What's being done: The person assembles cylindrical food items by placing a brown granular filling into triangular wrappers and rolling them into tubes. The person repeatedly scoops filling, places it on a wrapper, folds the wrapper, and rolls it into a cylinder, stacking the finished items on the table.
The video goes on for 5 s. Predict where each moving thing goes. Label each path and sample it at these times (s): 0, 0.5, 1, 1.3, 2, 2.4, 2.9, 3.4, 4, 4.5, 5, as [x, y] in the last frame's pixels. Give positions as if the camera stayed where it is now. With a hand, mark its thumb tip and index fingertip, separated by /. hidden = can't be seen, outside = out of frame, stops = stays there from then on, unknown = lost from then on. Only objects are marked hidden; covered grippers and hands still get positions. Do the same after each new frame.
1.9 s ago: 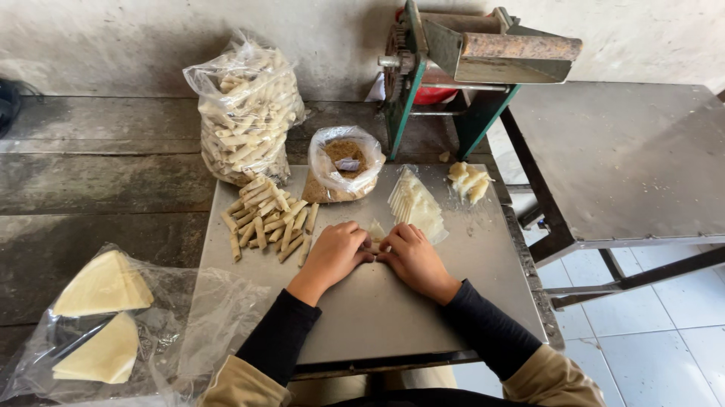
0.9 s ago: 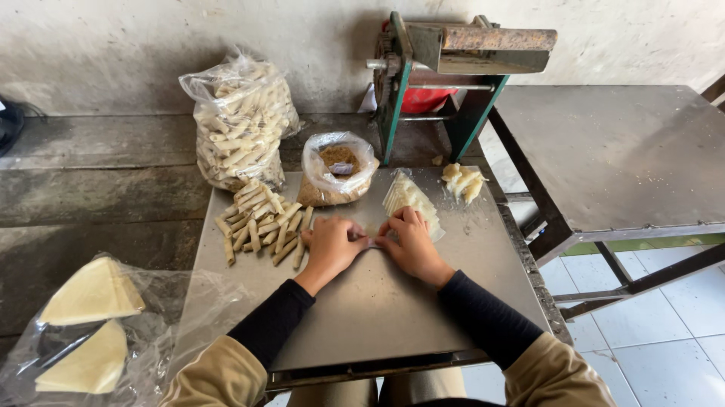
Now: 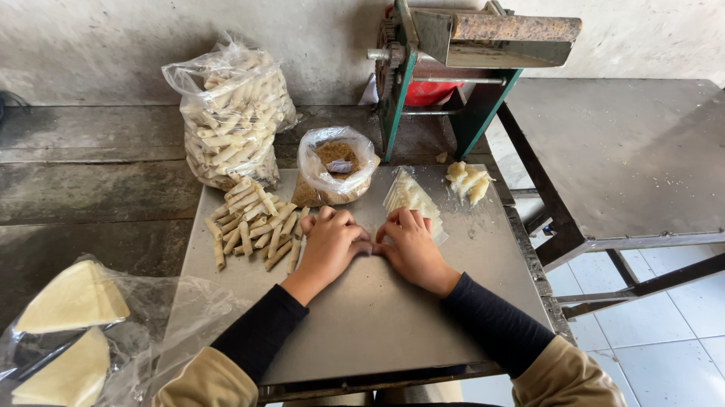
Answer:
thin pastry wrapper rolled into a tube: [373, 245] [370, 244] [373, 249] [369, 248] [374, 235] [319, 223] [242, 206] stops
thin triangular pastry wrapper: hidden hidden hidden hidden hidden hidden [417, 216] [449, 176] [390, 241] [382, 243] [382, 243]
small folded white paper scoop: [340, 166] [340, 166] [340, 166] [340, 166] [340, 166] [340, 166] [340, 166] [340, 166] [347, 167] [335, 146] [348, 144]
left hand: [367, 243]/[364, 240] [369, 250]/[361, 247] [373, 251]/[367, 249] [366, 248]/[357, 245] [370, 242]/[366, 235] [248, 197]/[236, 199] [388, 247]/[391, 229] [406, 248]/[406, 233] [378, 238]/[373, 227] [337, 179]/[339, 178] [317, 177]/[309, 168]
right hand: [376, 251]/[381, 240] [379, 244]/[380, 239] [384, 250]/[381, 246] [385, 249]/[375, 244] [405, 243]/[382, 222] [419, 226]/[413, 215] [416, 232]/[415, 231] [450, 178]/[445, 174] [355, 171]/[353, 163] [354, 154]/[348, 148] [362, 157]/[354, 150]

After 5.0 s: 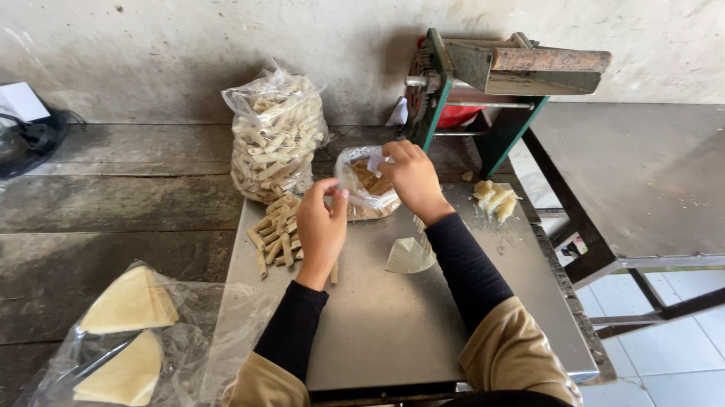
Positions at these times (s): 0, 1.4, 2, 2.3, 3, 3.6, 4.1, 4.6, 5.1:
small folded white paper scoop: [377, 162] [351, 172] [364, 172] [352, 191] [350, 196] [357, 203] [351, 208] [375, 176] [376, 174]
crumpled white paper scrap: hidden [317, 184] [211, 212] [206, 245] stops
left hand: [346, 192]/[338, 183] [309, 187]/[308, 185] [196, 200]/[180, 199] [348, 197]/[339, 183] [350, 198]/[352, 198] [352, 205]/[354, 207] [346, 207]/[350, 215] [391, 248]/[376, 244] [398, 265]/[382, 254]
right hand: [388, 174]/[380, 167] [369, 175]/[365, 170] [377, 171]/[373, 165] [364, 189]/[359, 185] [364, 209]/[358, 196] [368, 217]/[362, 200] [366, 216]/[361, 208] [391, 170]/[385, 168] [382, 163]/[382, 164]

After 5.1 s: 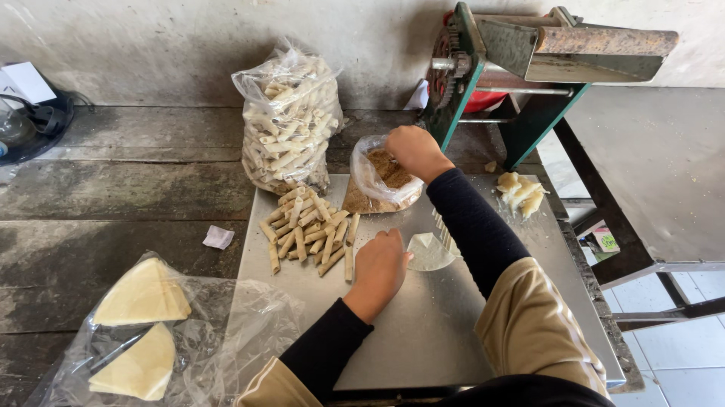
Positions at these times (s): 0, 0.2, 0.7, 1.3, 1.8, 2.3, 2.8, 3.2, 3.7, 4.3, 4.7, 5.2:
thin triangular pastry wrapper: [428, 252] [428, 252] [428, 252] [427, 251] [419, 253] stops
small folded white paper scoop: [390, 161] [390, 160] [389, 157] [387, 153] [427, 232] [426, 244] [412, 253] [397, 215] [377, 162] stops
left hand: [411, 257]/[395, 245] [411, 255]/[400, 249] [409, 254]/[396, 249] [410, 246]/[404, 243] [396, 250]/[393, 237] [395, 254]/[403, 225] [395, 254]/[393, 229] [397, 250]/[394, 231] [408, 253]/[402, 242] [408, 259]/[403, 255] [406, 270]/[402, 259] [410, 259]/[399, 251]
right hand: [397, 149]/[397, 151] [402, 153]/[393, 156] [388, 151]/[387, 150] [394, 157]/[396, 147] [436, 236]/[432, 229] [433, 248]/[430, 242] [428, 248]/[423, 249] [435, 241]/[429, 242] [429, 215]/[438, 208] [430, 252]/[434, 251] [415, 268]/[412, 259] [412, 253]/[411, 249]

